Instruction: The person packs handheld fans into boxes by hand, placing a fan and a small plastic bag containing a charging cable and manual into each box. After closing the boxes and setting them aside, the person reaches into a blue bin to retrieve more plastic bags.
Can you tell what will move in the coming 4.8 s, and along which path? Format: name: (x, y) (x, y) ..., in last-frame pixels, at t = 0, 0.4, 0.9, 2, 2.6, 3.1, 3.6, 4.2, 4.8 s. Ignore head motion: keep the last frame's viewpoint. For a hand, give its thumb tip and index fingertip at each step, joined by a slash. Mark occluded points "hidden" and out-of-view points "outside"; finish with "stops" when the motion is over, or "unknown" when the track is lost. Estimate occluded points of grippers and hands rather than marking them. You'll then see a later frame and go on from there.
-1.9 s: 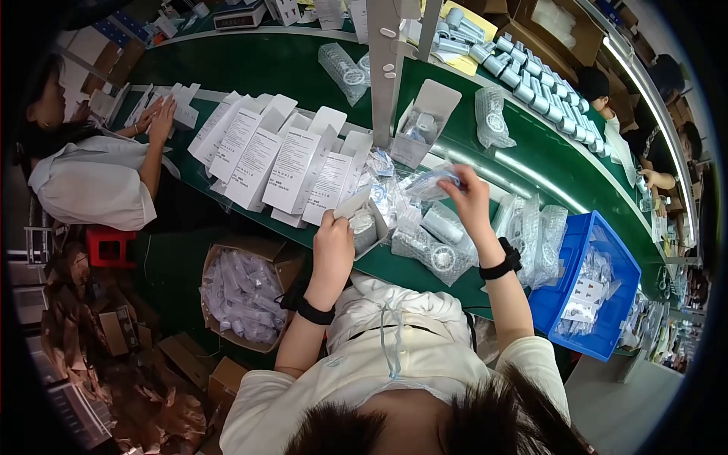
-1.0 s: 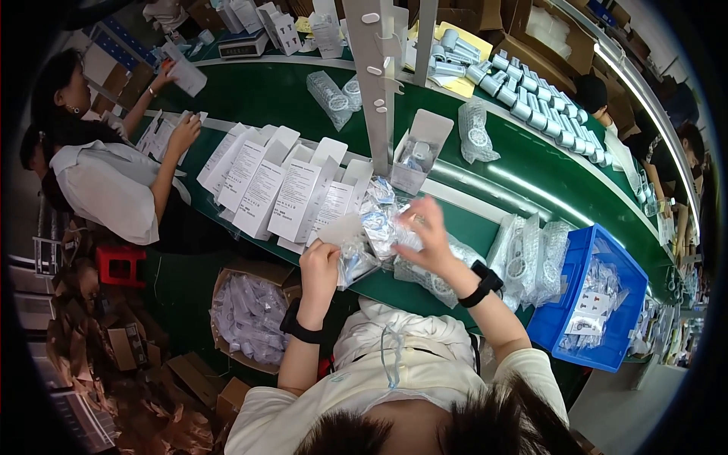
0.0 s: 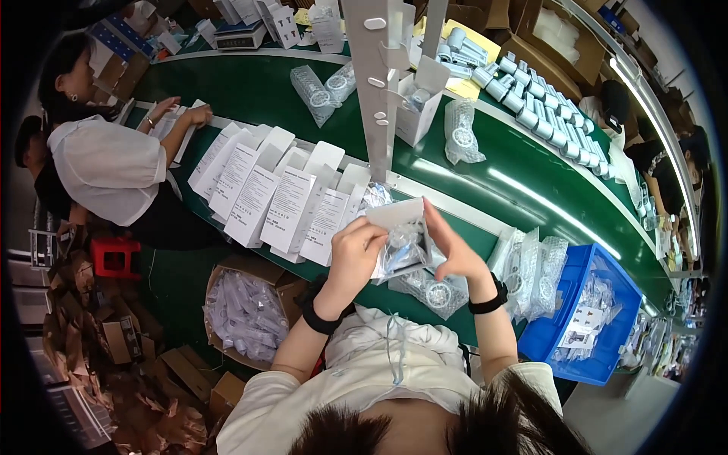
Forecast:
white fan box: (398, 241) (495, 167) (418, 110) stops
white fan box: (289, 207) (289, 207) (294, 200) (463, 238) (377, 223) (406, 205) (479, 207) (449, 197) (493, 136)
bubble-wrapped handheld fan: (445, 265) (445, 265) (445, 265) (526, 238) (378, 217) (409, 206) (480, 204) (456, 197) (500, 128)
small plastic bag with cable: (402, 245) (507, 166) (495, 134) stops
small plastic bag with cable: hidden hidden hidden hidden hidden (427, 226) (461, 223) (421, 210) (482, 141)
left hand: (383, 241)/(382, 235) (304, 198)/(281, 173) (307, 216)/(274, 181) (440, 264)/(443, 227) (370, 250)/(335, 228) (391, 240)/(367, 212) (440, 221)/(434, 207) (405, 204)/(400, 203) (333, 222)/(323, 192)
right hand: (431, 270)/(426, 195) (487, 165)/(522, 147) (474, 157)/(517, 141) (544, 231)/(560, 217) (426, 216)/(437, 191) (427, 232)/(435, 224) (481, 229)/(480, 221) (431, 242)/(424, 220) (469, 145)/(508, 122)

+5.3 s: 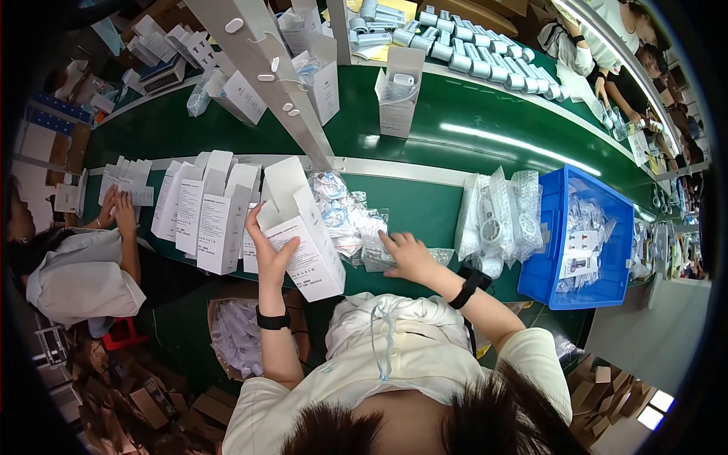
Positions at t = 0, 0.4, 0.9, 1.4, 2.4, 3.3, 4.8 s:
white fan box: (301, 239) (392, 208) (397, 216) (369, 186) (396, 188) (395, 198) (359, 84)
white fan box: (251, 241) (251, 241) (251, 241) (251, 241) (251, 241) (251, 241) (399, 205)
bubble-wrapped handheld fan: (407, 257) (473, 206) (403, 185) (384, 190) (399, 185) hidden hidden
small plastic bag with cable: hidden hidden hidden hidden (457, 208) (393, 204) (386, 82)
left hand: (301, 238)/(265, 206) (397, 225)/(381, 176) (411, 233)/(386, 210) (396, 211)/(354, 194) (394, 210)/(391, 193) (383, 187)/(380, 185) (401, 228)/(387, 175)
right hand: (387, 265)/(384, 225) (478, 203)/(508, 163) (415, 190)/(422, 163) (406, 184)/(407, 172) (460, 224)/(461, 193) (405, 218)/(397, 190) (488, 197)/(505, 173)

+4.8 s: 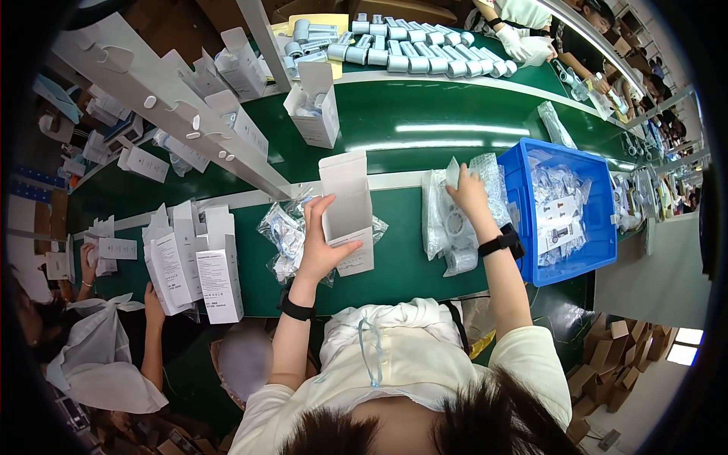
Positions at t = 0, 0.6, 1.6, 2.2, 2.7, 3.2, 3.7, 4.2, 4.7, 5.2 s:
white fan box: (347, 222) (370, 216) (324, 189) (358, 178) (358, 181) (357, 181) (321, 86) (298, 109) stops
white fan box: (220, 279) (220, 279) (220, 279) (220, 279) (220, 279) (220, 279) (310, 261) (326, 217) (368, 198) (373, 194)
bubble-wrapped handheld fan: (455, 222) (445, 198) (331, 196) (363, 191) (364, 192) (365, 193) (331, 96) (323, 108) hidden hidden
bubble-wrapped handheld fan: hidden hidden (414, 153) (414, 153) (414, 153) (414, 153) (414, 153) (384, 153) (437, 185) (418, 167)
small plastic bag with cable: hidden hidden hidden (392, 235) (363, 190) (368, 202) (330, 101) (321, 113) hidden hidden
left hand: (358, 241)/(331, 194) (377, 230)/(352, 206) (346, 220)/(303, 208) (369, 205)/(363, 181) (356, 187)/(351, 187) (316, 212)/(301, 194) (319, 255)/(297, 223) (349, 243)/(304, 203) (377, 241)/(368, 209) (387, 218)/(368, 201)
right hand: (450, 190)/(463, 162) (456, 185)/(465, 162) (355, 215)/(342, 194) (400, 244)/(398, 225) (378, 203)/(369, 194) (367, 218)/(367, 171) (323, 119)/(357, 72) (396, 177)/(381, 144) (437, 179)/(467, 159) (419, 164)/(455, 153)

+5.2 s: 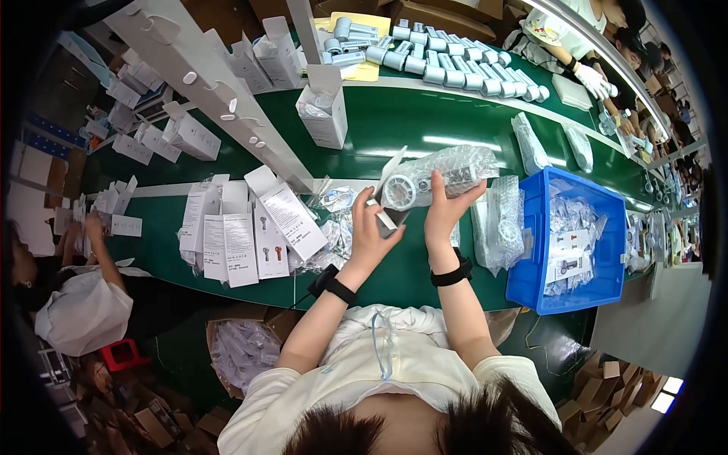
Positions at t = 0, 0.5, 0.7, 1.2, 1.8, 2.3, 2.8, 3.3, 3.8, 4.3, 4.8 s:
white fan box: (389, 199) (289, 199) (272, 213) (386, 203) (368, 216) (368, 212) (363, 117) (349, 123) stops
white fan box: (290, 218) (290, 218) (290, 218) (290, 218) (290, 218) (290, 218) (296, 223) (316, 252) (408, 211) (414, 205) (400, 212)
bubble-wrapped handheld fan: (438, 177) (297, 197) (281, 214) (388, 210) (373, 213) (362, 215) (361, 107) (347, 111) stops
bubble-wrapped handheld fan: (433, 225) (433, 225) (433, 225) (433, 225) (433, 225) (433, 225) (433, 225) (433, 225) (442, 228) (506, 191) (437, 196)
small plastic bag with cable: hidden hidden (336, 185) (477, 191) (386, 211) (387, 221) (372, 117) hidden hidden hidden hidden
left hand: (399, 225)/(382, 206) (325, 241)/(287, 229) (309, 259)/(271, 244) (392, 232)/(386, 207) (380, 207)/(373, 205) (372, 220)/(363, 207) (300, 218)/(265, 206) (336, 284)/(282, 258) (405, 248)/(403, 208) (417, 236)/(398, 213) (412, 240)/(390, 219)
right hand: (438, 175)/(476, 169) (366, 188)/(366, 171) (341, 197)/(333, 183) (467, 196)/(485, 179) (399, 229)/(394, 216) (390, 239)/(398, 184) (360, 131)/(395, 95) (341, 269)/(332, 224) (440, 214)/(459, 188) (525, 198)/(543, 172) (454, 199)/(455, 171)

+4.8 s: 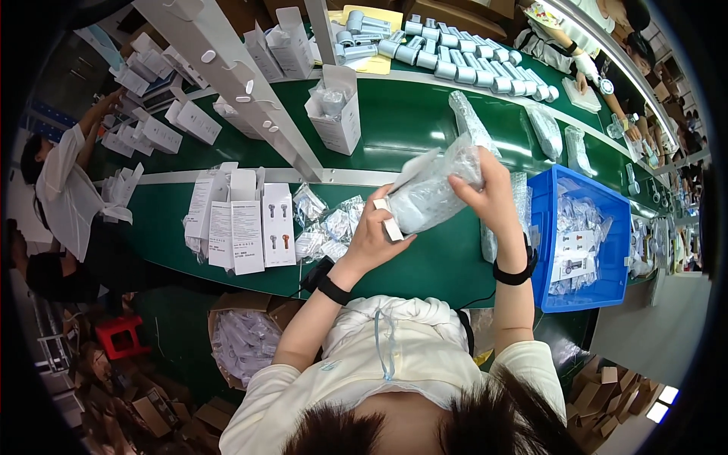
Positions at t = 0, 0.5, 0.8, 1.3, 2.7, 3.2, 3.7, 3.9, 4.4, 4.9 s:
white fan box: (400, 205) (335, 172) (393, 167) (392, 168) (401, 170) (362, 103) (340, 107) stops
white fan box: (247, 234) (247, 234) (247, 234) (247, 234) (247, 234) (247, 234) (240, 237) (233, 242) (399, 216) (365, 199)
bubble-wrapped handheld fan: (435, 188) (340, 178) (391, 173) hidden hidden (361, 100) hidden hidden hidden hidden
bubble-wrapped handheld fan: (470, 122) (470, 122) (470, 122) (470, 122) (470, 122) (470, 122) (393, 109) (395, 119) (478, 191) (380, 208)
small plastic bag with cable: hidden (369, 220) (399, 232) (408, 190) (392, 186) (358, 115) hidden hidden hidden hidden
left hand: (412, 233)/(390, 211) (356, 208)/(318, 190) (398, 198)/(376, 171) (391, 199)/(388, 189) (382, 176)/(380, 171) (258, 221)/(230, 202) (247, 236)/(220, 215) (238, 258)/(190, 236) (394, 250)/(385, 210) (371, 236)/(347, 212)
right hand: (453, 192)/(455, 164) (372, 243)/(366, 224) (406, 252)/(401, 237) (416, 187)/(394, 174) (405, 205)/(397, 183) (353, 135)/(383, 86) (378, 110)/(397, 82) (391, 130)/(396, 97) (490, 174)/(491, 161) (395, 207)/(399, 183)

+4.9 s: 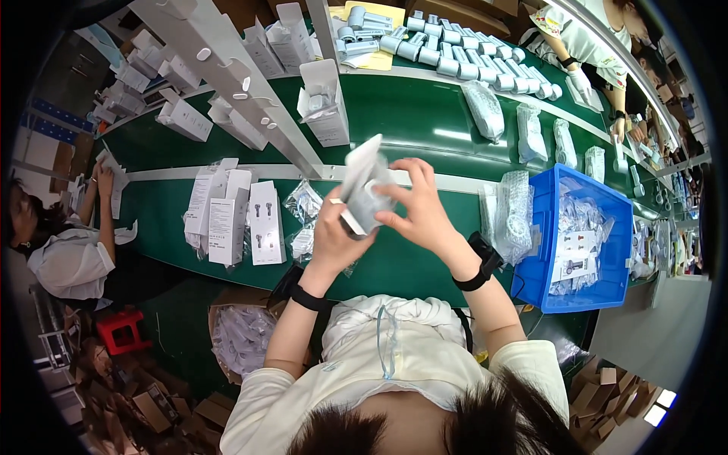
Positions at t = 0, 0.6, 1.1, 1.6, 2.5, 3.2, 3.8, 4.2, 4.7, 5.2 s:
white fan box: (363, 193) (344, 200) (396, 196) (376, 205) (350, 101) stops
white fan box: (266, 223) (266, 223) (266, 223) (266, 223) (312, 242) (410, 202) (384, 202) (269, 250) (375, 200) (375, 193)
bubble-wrapped handheld fan: (371, 198) (355, 204) (400, 201) (377, 204) hidden hidden hidden hidden hidden hidden
bubble-wrapped handheld fan: hidden (490, 218) (490, 218) (490, 218) (499, 212) (493, 193) (391, 205) (272, 248) (379, 202) hidden
small plastic bag with cable: hidden (392, 206) (439, 214) (379, 217) (367, 93) (367, 93) hidden hidden hidden hidden
small plastic bag with cable: (304, 202) (304, 202) (304, 202) (304, 202) (304, 202) (304, 202) (304, 202) (303, 206) (445, 197) (357, 207)
left hand: (369, 231)/(344, 205) (359, 235)/(321, 212) (388, 221)/(382, 211) (360, 212)/(356, 209) (321, 274)/(282, 228) (414, 236)/(389, 211) (402, 234)/(369, 219) (295, 274)/(251, 271) (373, 228)/(372, 206) (359, 203)/(356, 203)
right hand: (392, 201)/(397, 177) (404, 215)/(407, 206) (452, 217)/(448, 203) (395, 227)/(386, 195) (481, 184)/(500, 165) (512, 192)/(536, 161) (407, 224)/(399, 206) (316, 209)/(313, 198) (434, 213)/(448, 179) (378, 218)/(378, 202)

